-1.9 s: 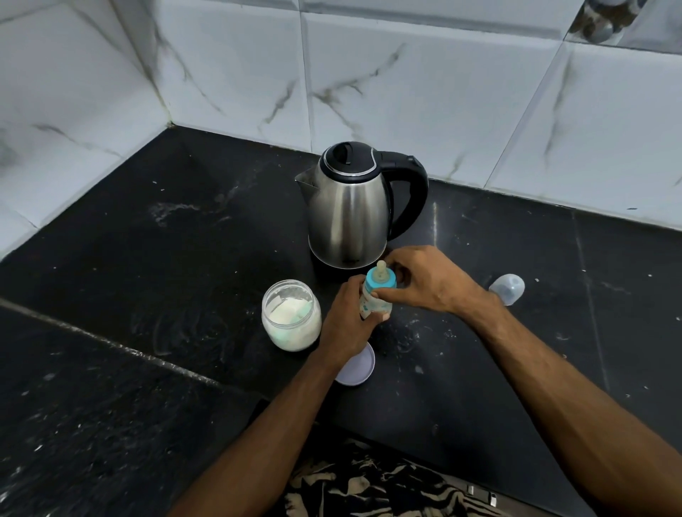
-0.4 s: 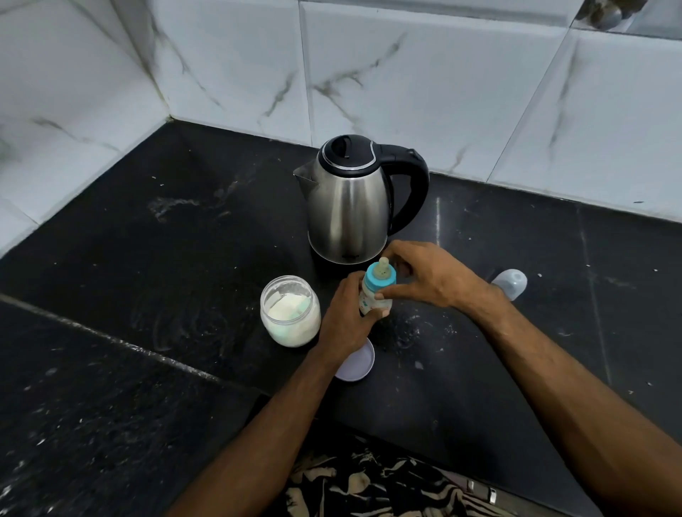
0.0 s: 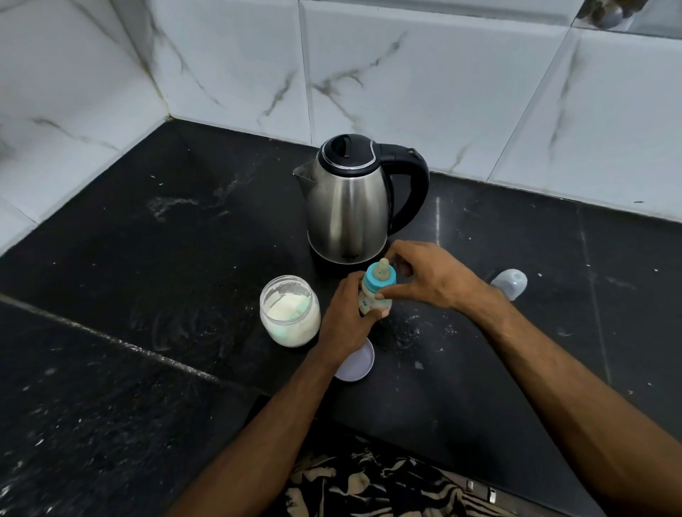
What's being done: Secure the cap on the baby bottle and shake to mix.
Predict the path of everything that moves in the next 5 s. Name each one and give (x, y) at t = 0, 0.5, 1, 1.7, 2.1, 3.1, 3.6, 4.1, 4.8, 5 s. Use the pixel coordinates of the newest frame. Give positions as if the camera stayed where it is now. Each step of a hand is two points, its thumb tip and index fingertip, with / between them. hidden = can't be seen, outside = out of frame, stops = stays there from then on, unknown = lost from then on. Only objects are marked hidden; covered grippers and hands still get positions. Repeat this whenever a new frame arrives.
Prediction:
right hand: (377, 293)/(386, 265) (378, 299)/(386, 259) (383, 294)/(374, 257) (382, 296)/(374, 252) (383, 296)/(376, 260) (370, 296)/(375, 256) (370, 292)/(376, 260) (365, 290)/(377, 261) (454, 268)/(462, 258) (482, 284)/(492, 268)

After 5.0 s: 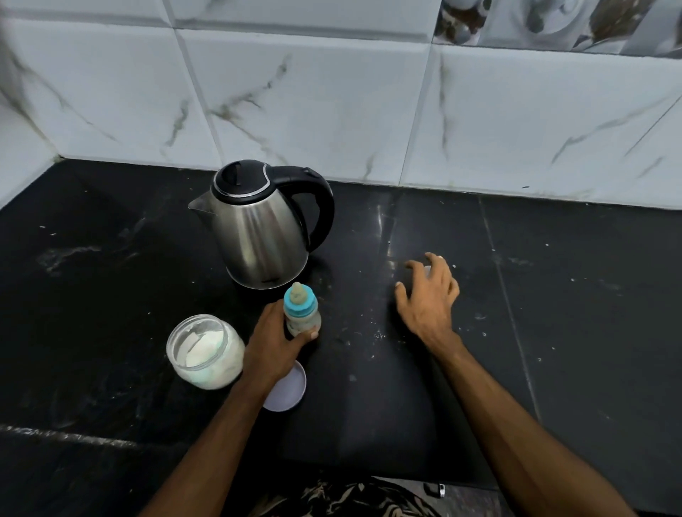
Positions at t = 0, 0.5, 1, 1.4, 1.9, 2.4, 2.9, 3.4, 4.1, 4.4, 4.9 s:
baby bottle: (303, 317) (303, 316) (302, 317) (301, 319) (302, 317) (312, 298) (334, 281) (313, 324) (302, 344) (307, 327) (315, 304)
blue bottle ring with nipple: (299, 300) (300, 299) (300, 301) (303, 302) (300, 303) (320, 276) (352, 252) (322, 292) (309, 306) (319, 292) (331, 271)
clear dome bottle cap: (427, 272) (405, 271) (296, 287) (295, 295) (296, 293) (322, 260) (361, 240) (325, 276) (311, 289) (324, 276) (338, 255)
left hand: (314, 332)/(296, 300) (314, 333)/(293, 298) (316, 330)/(298, 304) (312, 329)/(295, 300) (302, 326)/(296, 297) (302, 349)/(279, 316) (296, 371)/(282, 339) (287, 365)/(281, 342) stops
right hand: (401, 286)/(409, 268) (401, 279)/(406, 252) (292, 301)/(291, 265) (292, 319)/(287, 276) (288, 324)/(290, 280) (304, 301)/(330, 237) (334, 267)/(362, 228) (311, 316)/(331, 259) (303, 335)/(316, 270) (306, 313)/(330, 259) (315, 291)/(340, 245)

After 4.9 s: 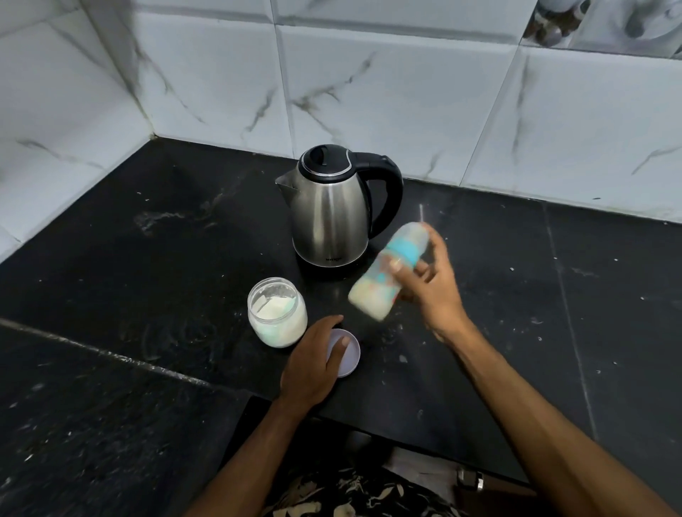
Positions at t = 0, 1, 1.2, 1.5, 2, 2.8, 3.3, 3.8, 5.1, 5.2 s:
baby bottle: (384, 279) (376, 280) (363, 302) (367, 288) (372, 286) (382, 264) (354, 303) (386, 256) (381, 262) (366, 285)
blue bottle ring with nipple: (403, 250) (392, 252) (373, 269) (383, 257) (389, 256) (406, 239) (365, 271) (411, 232) (405, 236) (383, 253)
clear dome bottle cap: (411, 237) (401, 237) (377, 252) (390, 242) (395, 241) (416, 229) (369, 254) (422, 223) (416, 225) (391, 240)
right hand: (388, 266)/(412, 229) (379, 268)/(404, 227) (366, 290)/(380, 239) (371, 277)/(393, 232) (374, 273)/(398, 231) (386, 254)/(412, 225) (355, 294)/(371, 242) (390, 246)/(415, 219) (386, 248)/(410, 222) (369, 271)/(393, 231)

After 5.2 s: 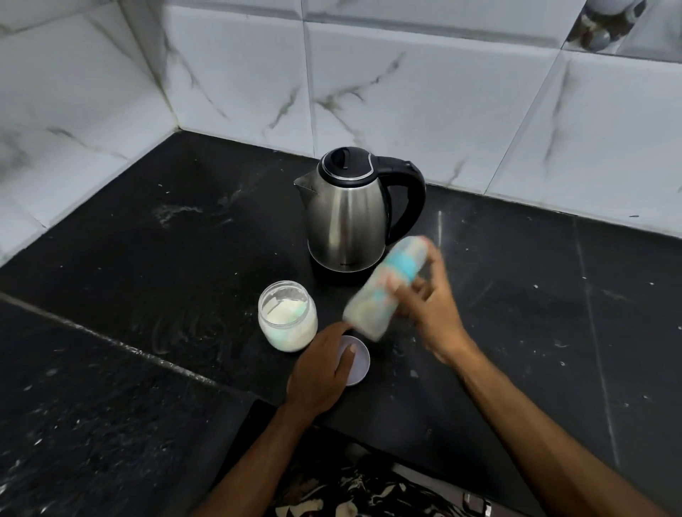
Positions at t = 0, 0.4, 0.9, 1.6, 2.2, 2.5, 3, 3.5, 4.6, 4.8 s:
baby bottle: (380, 296) (370, 325) (388, 289) (401, 278) (378, 310) (370, 320) (418, 269) (372, 333) (369, 321) (387, 293)
blue bottle ring with nipple: (401, 264) (382, 292) (412, 263) (427, 254) (393, 280) (383, 288) (448, 250) (383, 300) (385, 288) (413, 266)
clear dome bottle cap: (410, 250) (387, 274) (423, 250) (439, 245) (400, 264) (388, 270) (461, 242) (387, 282) (392, 271) (425, 253)
right hand: (385, 282)/(412, 241) (376, 314)/(391, 259) (394, 274)/(424, 241) (411, 267)/(435, 238) (385, 297)/(403, 252) (374, 310)/(391, 257) (427, 256)/(452, 237) (372, 325)/(388, 268) (373, 309)/(396, 258) (400, 283)/(421, 245)

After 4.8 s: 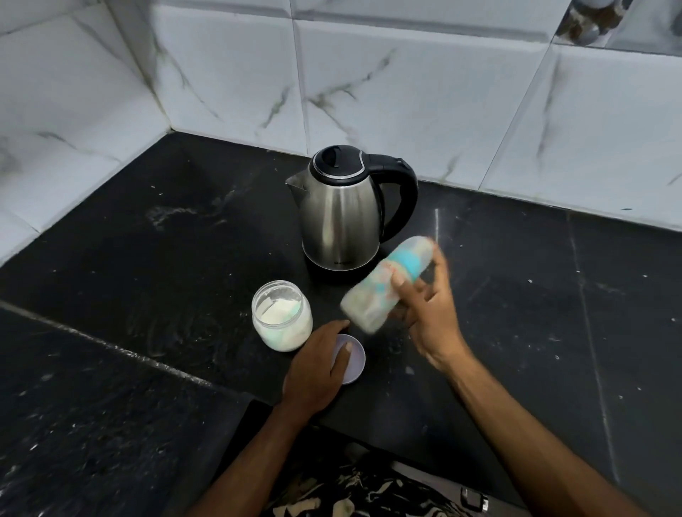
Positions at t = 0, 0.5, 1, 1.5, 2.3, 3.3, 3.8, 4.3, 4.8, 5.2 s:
baby bottle: (379, 291) (355, 331) (398, 277) (353, 337) (383, 296) (358, 326) (393, 280) (357, 328) (401, 270) (366, 310)
blue bottle ring with nipple: (405, 263) (369, 296) (427, 255) (365, 303) (404, 269) (373, 293) (421, 258) (369, 294) (428, 247) (377, 283)
clear dome bottle cap: (417, 250) (377, 278) (440, 248) (369, 284) (415, 257) (378, 276) (434, 250) (375, 276) (441, 238) (383, 265)
left hand: (343, 347)/(341, 325) (349, 351)/(348, 327) (346, 344)/(344, 322) (356, 354)/(346, 327) (346, 345)/(345, 323) (351, 351)/(344, 325) (346, 343)/(344, 323) (353, 352)/(345, 326) (345, 344)/(344, 323) (345, 343)/(343, 320)
right hand: (391, 281)/(413, 242) (358, 321)/(377, 265) (406, 265)/(430, 241) (356, 324)/(372, 269) (394, 283)/(418, 247) (363, 316)/(381, 262) (405, 267)/(428, 241) (361, 318)/(377, 262) (412, 254)/(435, 234) (364, 313)/(387, 248)

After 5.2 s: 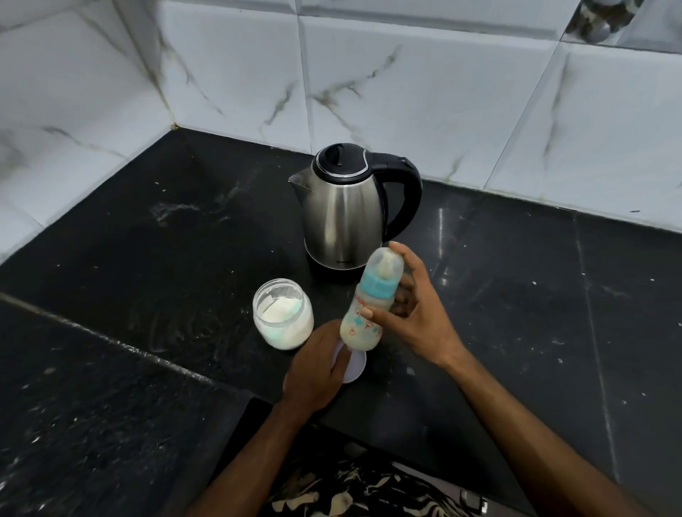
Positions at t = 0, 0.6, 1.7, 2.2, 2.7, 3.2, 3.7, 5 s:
baby bottle: (368, 310) (406, 269) (393, 284) (358, 335) (395, 283) (361, 328) (385, 294) (361, 331)
blue bottle ring with nipple: (378, 284) (432, 245) (422, 264) (370, 301) (425, 262) (377, 295) (413, 269) (376, 298)
clear dome bottle cap: (385, 265) (446, 234) (432, 258) (376, 283) (437, 256) (385, 280) (424, 259) (383, 282)
right hand: (365, 313)/(390, 248) (409, 257)/(446, 224) (403, 270)/(421, 251) (360, 323)/(378, 271) (408, 269)/(429, 249) (368, 308)/(388, 267) (402, 271)/(424, 253) (365, 319)/(388, 268)

